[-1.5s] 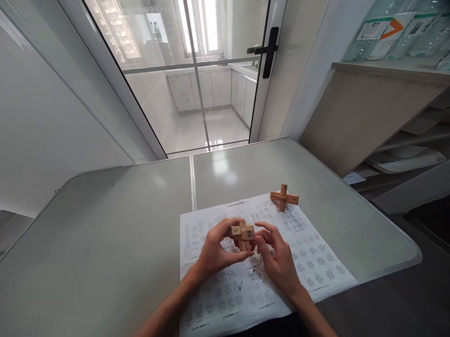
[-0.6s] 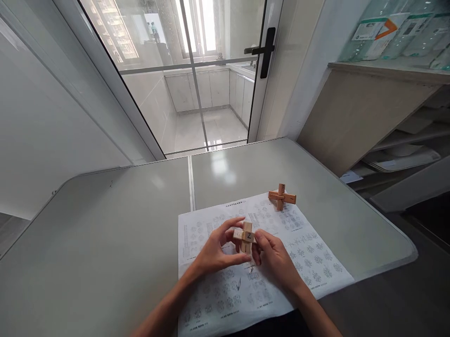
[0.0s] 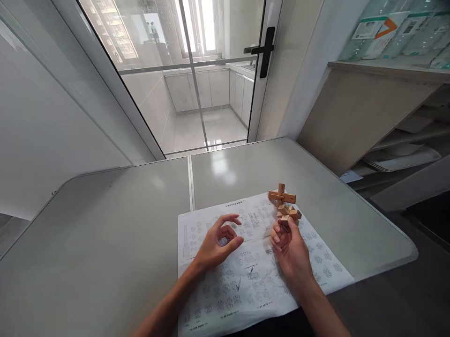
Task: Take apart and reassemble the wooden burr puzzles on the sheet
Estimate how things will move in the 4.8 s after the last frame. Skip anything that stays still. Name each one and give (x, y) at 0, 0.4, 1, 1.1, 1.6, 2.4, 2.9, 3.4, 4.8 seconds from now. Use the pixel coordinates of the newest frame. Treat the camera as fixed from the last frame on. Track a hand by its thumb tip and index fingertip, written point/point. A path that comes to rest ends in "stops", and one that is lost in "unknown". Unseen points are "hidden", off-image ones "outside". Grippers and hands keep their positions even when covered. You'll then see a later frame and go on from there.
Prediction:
left hand: (242, 238)/(240, 219) (241, 235)/(240, 219) (213, 207)/(214, 213) (214, 208)/(214, 213) (219, 211)/(219, 218) (213, 204)/(213, 210) (216, 207)/(216, 212) stops
right hand: (287, 216)/(281, 223) (290, 216)/(282, 222) (249, 235)/(250, 245) (243, 241)/(245, 250) (242, 241)/(242, 249) (240, 241)/(240, 249) (239, 242)/(239, 250) (239, 242)/(239, 250) (241, 226)/(242, 236)

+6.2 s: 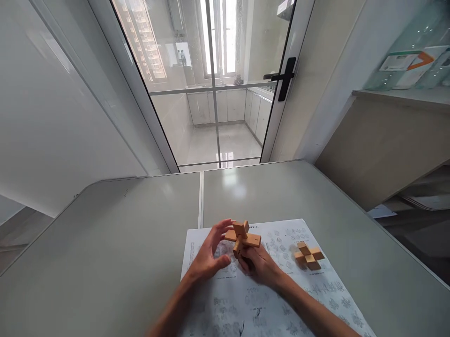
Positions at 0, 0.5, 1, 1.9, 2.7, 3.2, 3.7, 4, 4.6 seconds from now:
brown flat-slat wooden cross puzzle: (242, 239) (239, 247) (228, 236) (233, 240) (233, 240) (229, 232) (215, 223) (217, 223) (220, 227)
left hand: (229, 258)/(232, 222) (242, 272)/(245, 238) (230, 247)/(237, 236) (231, 253)/(238, 237) (233, 257)/(237, 232) (225, 243)/(227, 226) (206, 226)/(218, 224) (209, 228)/(219, 226) (220, 235)/(221, 222)
right hand: (239, 250)/(250, 268) (239, 262)/(251, 272) (234, 245)/(239, 263) (244, 241)/(246, 258) (231, 256)/(240, 256) (238, 242)/(239, 245) (238, 241)/(248, 255) (235, 246)/(247, 259) (236, 247)/(247, 261)

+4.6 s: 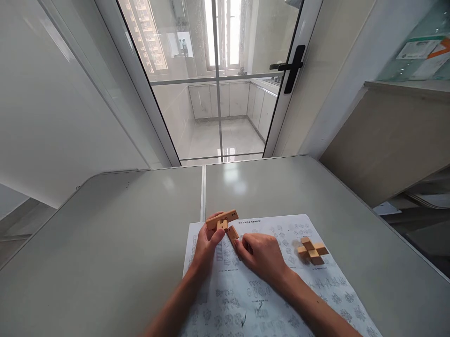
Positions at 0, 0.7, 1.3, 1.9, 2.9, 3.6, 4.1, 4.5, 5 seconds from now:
brown flat-slat wooden cross puzzle: (223, 220) (235, 232) (240, 237) (237, 229) (245, 237) (239, 239) stops
left hand: (223, 228)/(223, 215) (243, 249)/(234, 222) (245, 262)/(243, 227) (236, 228)/(239, 233) (239, 233)/(236, 247) (232, 230)/(228, 219) (225, 240)/(223, 217) (226, 239)/(228, 226) (227, 237)/(228, 229)
right hand: (238, 240)/(249, 255) (249, 227)/(245, 230) (251, 226)/(249, 232) (247, 234)/(246, 231) (259, 224)/(249, 230) (246, 230)/(254, 242) (246, 232)/(245, 228) stops

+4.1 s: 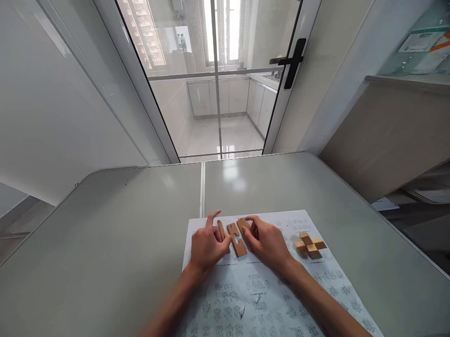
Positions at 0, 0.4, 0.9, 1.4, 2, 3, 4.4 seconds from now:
brown flat-slat wooden cross puzzle: (236, 237) (236, 238) (237, 238) (234, 238) (232, 234) (197, 228) (203, 230)
left hand: (224, 235)/(222, 213) (225, 234)/(227, 222) (225, 232)/(227, 224) (238, 242)/(233, 219) (242, 245)/(243, 226) (230, 232)/(233, 225) (242, 249)/(246, 249)
right hand: (245, 227)/(244, 224) (245, 229)/(243, 223) (245, 229)/(243, 223) (246, 228)/(240, 223) (245, 228)/(240, 222) (244, 230)/(240, 226) (246, 235)/(241, 235)

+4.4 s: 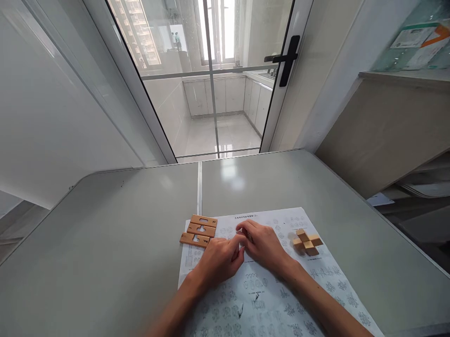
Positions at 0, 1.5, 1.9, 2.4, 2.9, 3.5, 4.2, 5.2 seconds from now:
light wooden block burr puzzle: (306, 242) (306, 242) (306, 242) (306, 242) (306, 242) (307, 242) (247, 246) (235, 236)
left hand: (239, 249)/(243, 248) (239, 248)/(243, 249) (239, 248)/(243, 249) (239, 249)/(243, 249) (240, 250)/(246, 247) (239, 250)/(246, 251) (246, 280)/(247, 228) (246, 251)/(233, 226)
right hand: (243, 235)/(238, 235) (243, 234)/(238, 234) (243, 235)/(238, 234) (243, 236)/(237, 234) (258, 244)/(254, 247) (307, 240)/(301, 246) (255, 255)/(274, 274) (241, 240)/(237, 240)

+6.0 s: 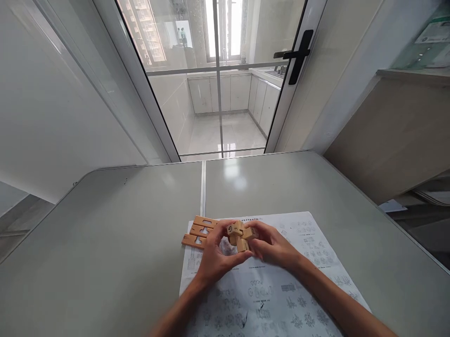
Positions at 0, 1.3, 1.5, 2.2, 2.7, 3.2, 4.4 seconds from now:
left hand: (251, 253)/(238, 226) (239, 244)/(237, 219) (239, 242)/(238, 220) (246, 243)/(240, 222) (255, 250)/(244, 227) (256, 253)/(245, 228) (242, 242)/(234, 221)
right hand: (248, 244)/(241, 233) (243, 246)/(243, 226) (243, 248)/(242, 227) (248, 240)/(245, 235) (248, 239)/(244, 238) (249, 239)/(243, 237) (260, 221)/(267, 229)

